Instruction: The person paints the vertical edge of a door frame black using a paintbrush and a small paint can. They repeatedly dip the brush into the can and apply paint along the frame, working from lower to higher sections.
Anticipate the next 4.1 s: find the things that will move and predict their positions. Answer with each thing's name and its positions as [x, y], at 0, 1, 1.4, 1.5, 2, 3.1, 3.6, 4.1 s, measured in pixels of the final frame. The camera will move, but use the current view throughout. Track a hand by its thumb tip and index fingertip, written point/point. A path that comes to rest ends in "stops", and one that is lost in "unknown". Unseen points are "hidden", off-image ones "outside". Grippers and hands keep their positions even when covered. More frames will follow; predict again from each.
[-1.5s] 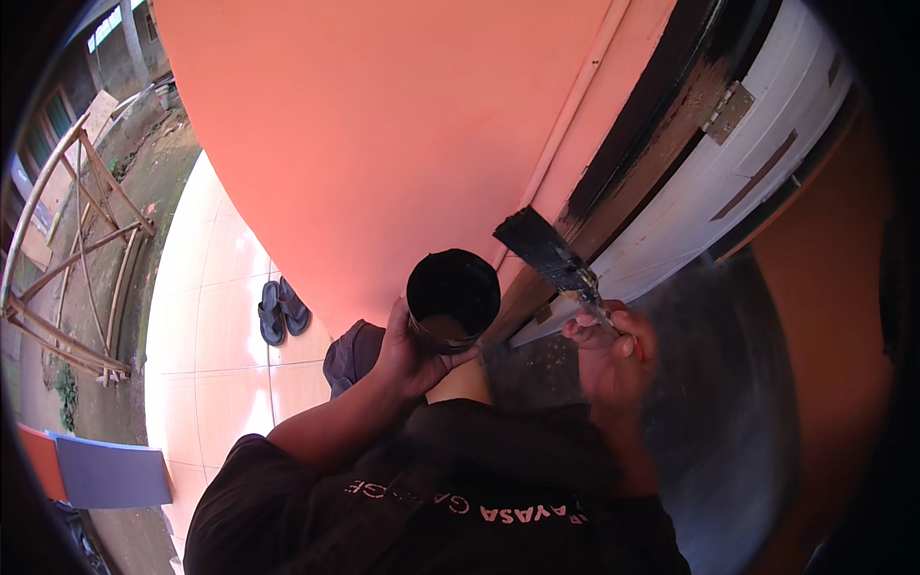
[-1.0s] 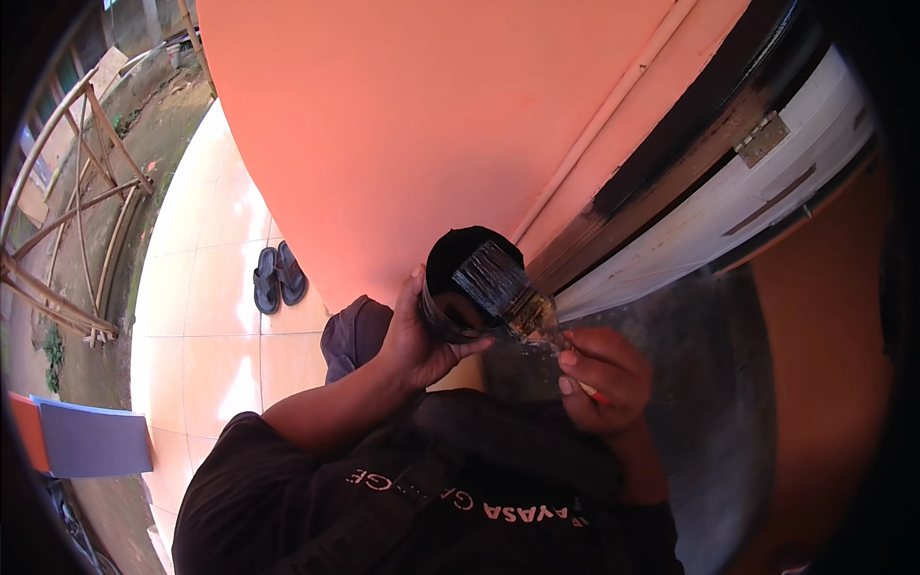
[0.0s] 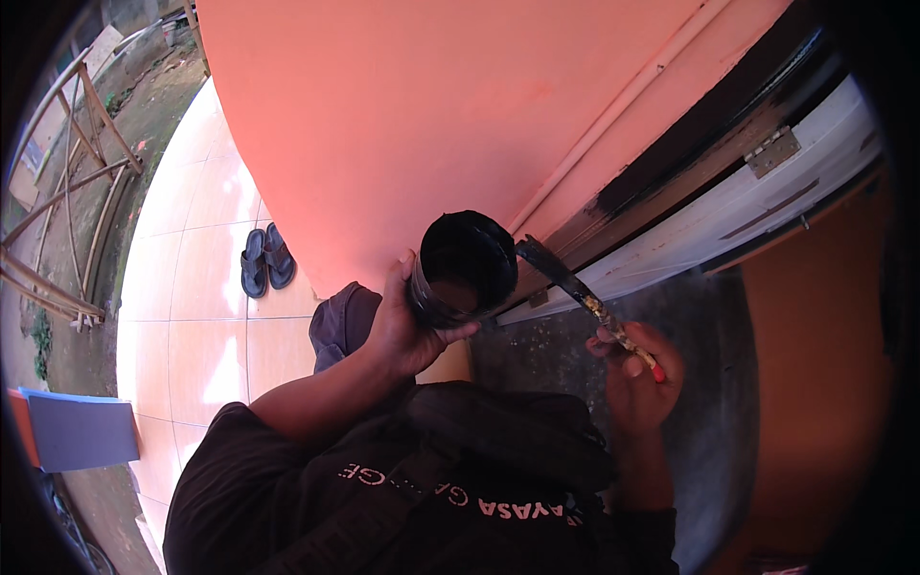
small black paint can: [464, 269] [466, 279] [463, 270] [462, 270] [464, 276] [478, 285] [485, 302] [486, 314]
paintbrush with red-tipped handle: [589, 302] [565, 294] [543, 302] [542, 303] [550, 314] [602, 280] [602, 304] [540, 289]
left hand: [401, 249]/[448, 254] [392, 272]/[452, 266] [391, 265]/[451, 251] [391, 265]/[449, 252] [395, 267]/[455, 256] [410, 270]/[462, 261] [420, 277]/[480, 278] [424, 281]/[490, 280]
right hand: [628, 365]/[627, 328] [635, 347]/[620, 308] [604, 357]/[597, 318] [599, 355]/[595, 318] [602, 360]/[599, 332] [673, 307]/[638, 291] [680, 333]/[667, 297] [536, 308]/[538, 287]

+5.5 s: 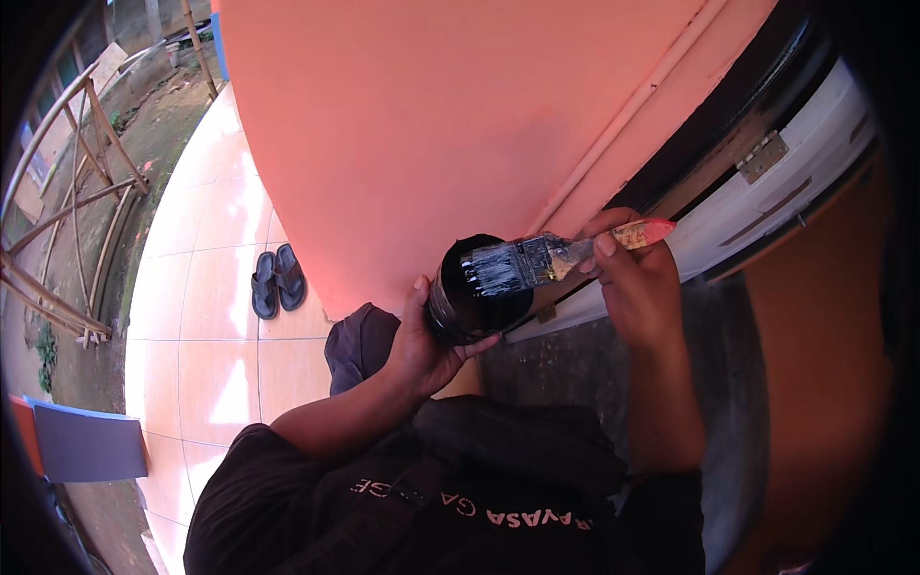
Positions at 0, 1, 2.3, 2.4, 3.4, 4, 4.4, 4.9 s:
small black paint can: [477, 290] [453, 279] [406, 274] [410, 272] [426, 279] [426, 284] [432, 285] [436, 284]
paintbrush with red-tipped handle: [561, 254] [508, 248] [498, 252] [502, 251] [680, 263] [626, 279] [723, 199] [643, 269]
left hand: [413, 274]/[468, 272] [389, 267]/[443, 268] [375, 266]/[428, 264] [377, 265]/[430, 264] [394, 268]/[446, 274] [394, 273]/[444, 276] [394, 276]/[453, 279] [395, 273]/[454, 278]
right hand: [594, 238]/[586, 231] [505, 258]/[505, 241] [540, 240]/[522, 246] [542, 240]/[525, 246] [684, 281]/[687, 279] [630, 281]/[632, 283] [722, 194]/[724, 196] [645, 263]/[647, 265]

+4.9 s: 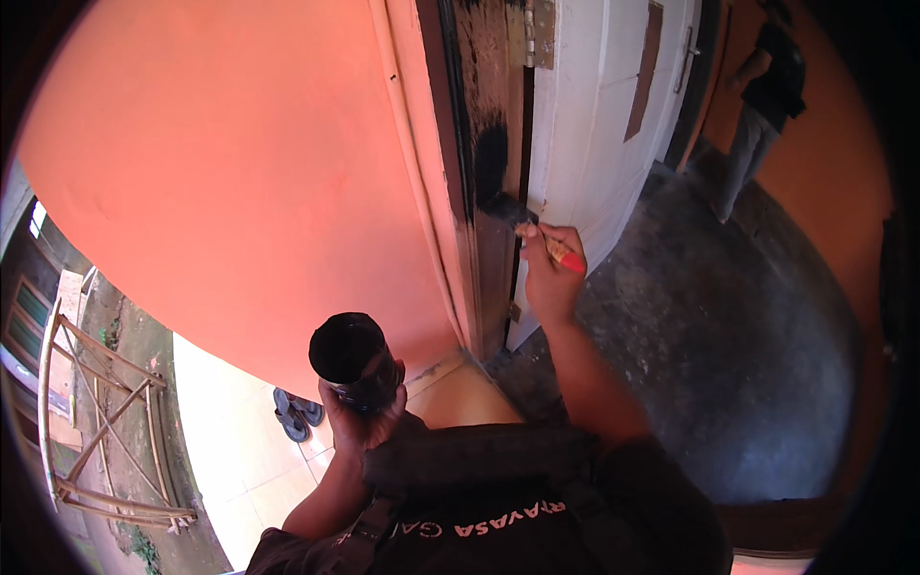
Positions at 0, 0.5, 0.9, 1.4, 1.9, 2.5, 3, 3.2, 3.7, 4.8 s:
paintbrush with red-tipped handle: [532, 230] [529, 228] [538, 124] [529, 247] [512, 197] [534, 140] [519, 183] [521, 144] [527, 172] [521, 178]
right hand: [529, 224]/[535, 223] [529, 221]/[534, 221] [533, 122]/[541, 123] [524, 248]/[530, 247] [513, 203]/[520, 201] [528, 159]/[536, 155] [516, 190]/[520, 179] [518, 166]/[524, 154] [521, 174]/[524, 163] [520, 183]/[522, 173]

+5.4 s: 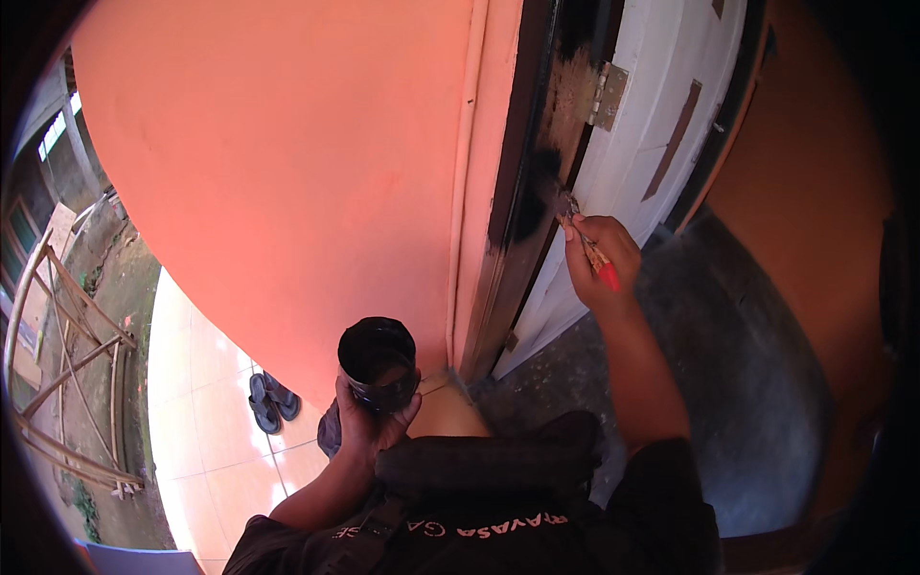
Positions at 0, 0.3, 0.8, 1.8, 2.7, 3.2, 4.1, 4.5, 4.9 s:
small black paint can: [378, 365] [381, 366] [381, 366] [382, 364] [382, 358] [376, 357] [424, 362] [430, 359] [430, 352]
paintbrush with red-tipped handle: [574, 226] [570, 219] [574, 221] [549, 270] [566, 258] [560, 265] [428, 326] [433, 316] [456, 291]
left hand: [335, 364]/[390, 351] [336, 365]/[393, 352] [336, 367]/[393, 354] [337, 363]/[393, 353] [346, 359]/[396, 346] [340, 357]/[391, 344] [365, 359]/[423, 340] stops
right hand: [567, 229]/[573, 222] [563, 225]/[570, 218] [567, 226]/[573, 219] [551, 275]/[554, 268] [562, 258]/[566, 252] [562, 266]/[565, 259] [424, 347]/[427, 328] [425, 338]/[429, 323] [454, 284]/[456, 280]

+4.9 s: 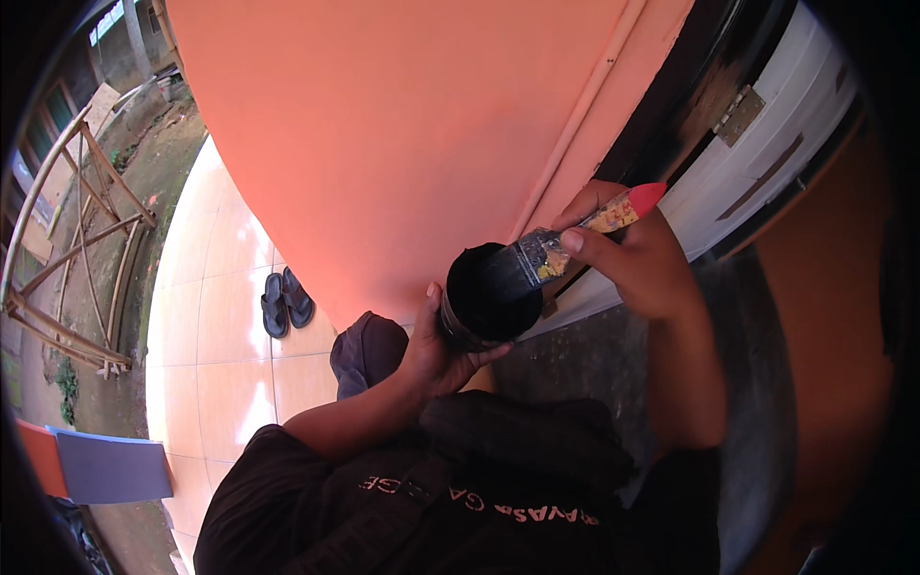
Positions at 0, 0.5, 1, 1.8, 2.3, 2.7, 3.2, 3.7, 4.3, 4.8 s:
small black paint can: [490, 298] [506, 279] [512, 290] [511, 287] [498, 276] [515, 250] [496, 244] [468, 250] [457, 251] [449, 253]
paintbrush with red-tipped handle: [563, 244] [595, 241] [590, 250] [588, 234] [589, 246] [618, 239] [703, 158] [778, 94] [716, 175] [688, 188]
left hand: [425, 282]/[489, 281] [442, 262]/[500, 265] [446, 271]/[503, 272] [447, 267]/[504, 269] [448, 258]/[506, 266] [476, 237]/[529, 248] [464, 233]/[518, 242] [429, 240]/[487, 245] [421, 243]/[476, 246] [414, 245]/[470, 246]
right hand: [565, 236]/[566, 232] [633, 221]/[617, 220] [570, 272]/[577, 252] [600, 218]/[596, 217] [622, 233]/[608, 225] [643, 244]/[640, 232] [705, 162]/[708, 166] [779, 79]/[778, 88] [713, 161]/[713, 167] [686, 180]/[691, 185]

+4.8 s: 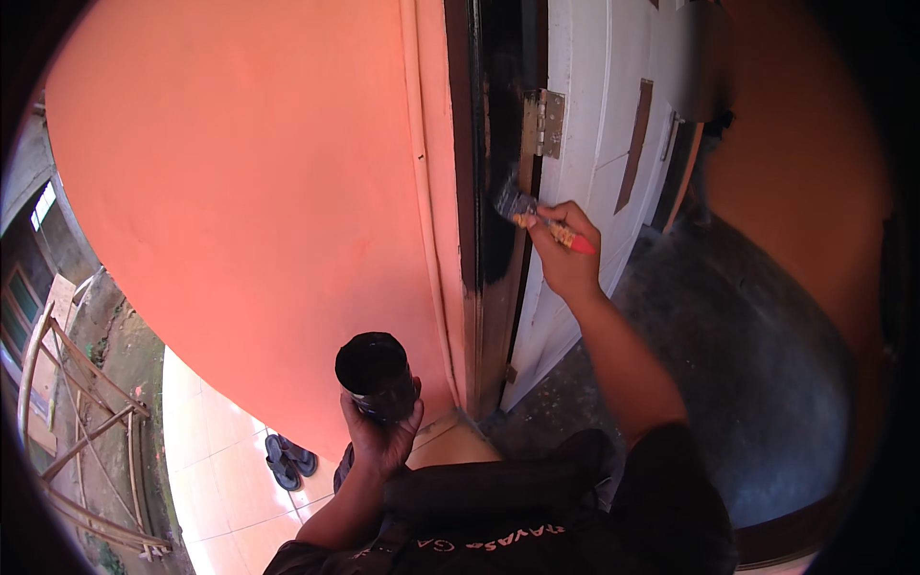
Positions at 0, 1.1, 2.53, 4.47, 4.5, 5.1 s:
small black paint can: [375, 377] [375, 377] [388, 383] [381, 401] [381, 400] [392, 394]
paintbrush with red-tipped handle: [539, 220] [548, 163] [547, 263] [544, 68] [540, 88] [522, 81]
left hand: [344, 381]/[391, 364] [347, 382]/[395, 364] [357, 387]/[403, 367] [349, 406]/[395, 386] [349, 406]/[395, 386] [355, 397]/[404, 379]
right hand: [533, 215]/[542, 215] [536, 167]/[540, 164] [542, 264]/[546, 258] [534, 67]/[538, 63] [528, 95]/[532, 88] [510, 86]/[515, 82]

